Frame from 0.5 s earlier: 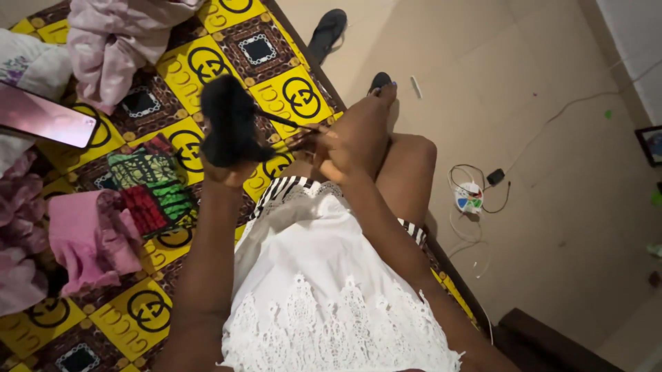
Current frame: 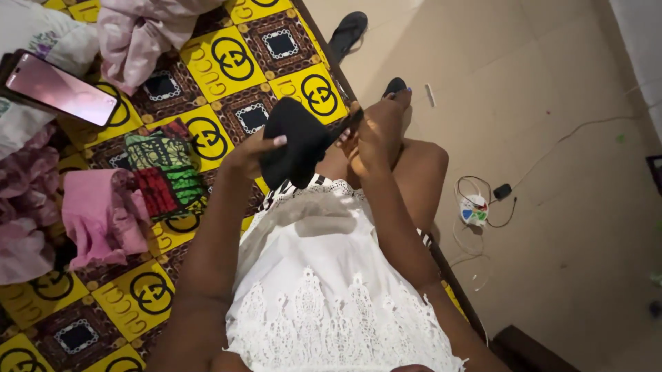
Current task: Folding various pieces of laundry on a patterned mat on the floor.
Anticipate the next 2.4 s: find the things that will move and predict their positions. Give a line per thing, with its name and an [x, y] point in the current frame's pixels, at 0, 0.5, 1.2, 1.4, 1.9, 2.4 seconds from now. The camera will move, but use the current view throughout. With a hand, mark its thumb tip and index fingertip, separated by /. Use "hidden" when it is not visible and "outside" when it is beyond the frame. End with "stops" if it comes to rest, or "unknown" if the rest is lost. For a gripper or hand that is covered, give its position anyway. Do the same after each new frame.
black bra: [294, 142] [280, 132] [309, 164] [317, 151] [253, 167] [264, 149]
left hand: [282, 142]/[295, 128] [271, 143]/[282, 118] [307, 174]/[309, 141] [311, 166]/[309, 131] [251, 172]/[247, 157] [262, 156]/[245, 136]
right hand: [359, 109]/[347, 112] [386, 112]/[358, 103] [323, 162]/[322, 131] [320, 151]/[320, 118] [258, 161]/[254, 137] [269, 146]/[265, 137]

